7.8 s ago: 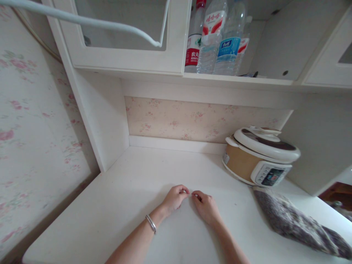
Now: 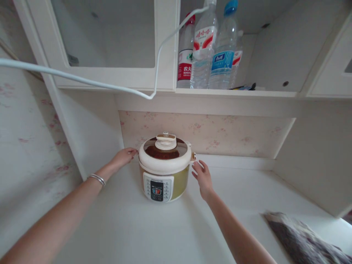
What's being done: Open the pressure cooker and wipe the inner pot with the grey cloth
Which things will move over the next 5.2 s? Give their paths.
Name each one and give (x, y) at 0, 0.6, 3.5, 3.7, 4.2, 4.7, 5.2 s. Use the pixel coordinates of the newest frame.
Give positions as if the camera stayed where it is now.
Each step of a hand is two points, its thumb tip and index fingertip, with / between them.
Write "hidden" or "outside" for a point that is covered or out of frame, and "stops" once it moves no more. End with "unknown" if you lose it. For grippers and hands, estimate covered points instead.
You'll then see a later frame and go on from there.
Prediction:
white and brown pressure cooker lid: (165, 150) (165, 151) (125, 144) (140, 145) (166, 149) stops
left hand: (139, 150)/(139, 151) (175, 142)/(173, 134) (126, 123)/(115, 136) (143, 122)/(131, 129) (175, 134)/(166, 135) (176, 135)/(167, 134) (176, 132)/(165, 131)
right hand: (197, 163)/(199, 160) (200, 210)/(197, 211) (199, 209)/(196, 210) (198, 210)/(195, 211) (200, 208)/(196, 210) (198, 207)/(195, 210) (198, 206)/(195, 209)

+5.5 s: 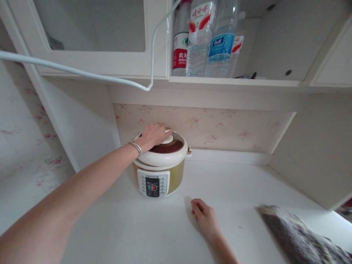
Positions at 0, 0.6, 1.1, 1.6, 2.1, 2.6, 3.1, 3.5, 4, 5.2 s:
gold and white pressure cooker body: (159, 180) (159, 180) (159, 180) (159, 180) (159, 180) (159, 180) (159, 180) (154, 179) (140, 172) (137, 173)
white and brown pressure cooker lid: (162, 146) (162, 144) (160, 144) (161, 145) (159, 144) (157, 144) (157, 145) (158, 143) (142, 141) (136, 141)
grey patterned cloth: (301, 238) (301, 238) (301, 238) (301, 238) (301, 238) hidden hidden hidden hidden (320, 254)
left hand: (174, 129)/(163, 128) (171, 129)/(160, 129) (166, 130)/(157, 130) (171, 130)/(161, 129) (158, 126)/(153, 123) (145, 140)/(147, 136) (123, 148)/(128, 143) (131, 176)/(134, 171) (118, 173)/(120, 169) (176, 233)/(177, 239)
right hand: (193, 201)/(190, 204) (194, 205)/(190, 206) (192, 203)/(189, 205) (193, 202)/(189, 206) (193, 200)/(190, 201) (170, 138)/(171, 132) (197, 146)/(196, 144) (179, 177)/(179, 171) unknown

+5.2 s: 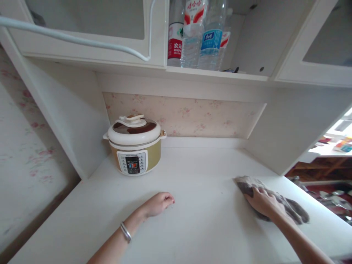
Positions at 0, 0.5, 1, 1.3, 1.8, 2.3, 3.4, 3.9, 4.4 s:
grey patterned cloth: (272, 202) (175, 197) (117, 211) (113, 210) stops
left hand: (174, 200)/(175, 205) (197, 263)/outside (169, 205)/(171, 203) (153, 203)/(156, 199) (184, 187)/(182, 195) (182, 188)/(177, 197) stops
right hand: (245, 193)/(250, 189) (163, 196)/(163, 193) (118, 197)/(113, 193) (183, 171)/(179, 172) (190, 189)/(185, 189) stops

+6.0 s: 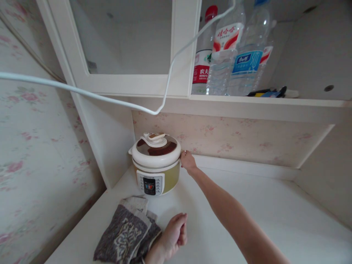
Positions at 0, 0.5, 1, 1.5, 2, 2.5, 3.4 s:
gold and white pressure cooker body: (157, 177) (170, 181) (196, 185) stops
white and brown pressure cooker lid: (156, 149) (172, 150) (200, 153) (200, 153) (197, 154) (198, 151) (186, 149)
left hand: (187, 215)/(182, 224) (186, 213)/(182, 222) (191, 215)/(186, 222) (192, 217)/(186, 225) (191, 217)/(186, 226) (191, 214)/(186, 223) (192, 214)/(189, 222)
right hand: (182, 151)/(181, 153) (198, 155)/(196, 154) (226, 157)/(222, 160) (201, 133)/(205, 134) (191, 140)/(197, 138) (194, 138)/(196, 137) (182, 136)/(183, 134)

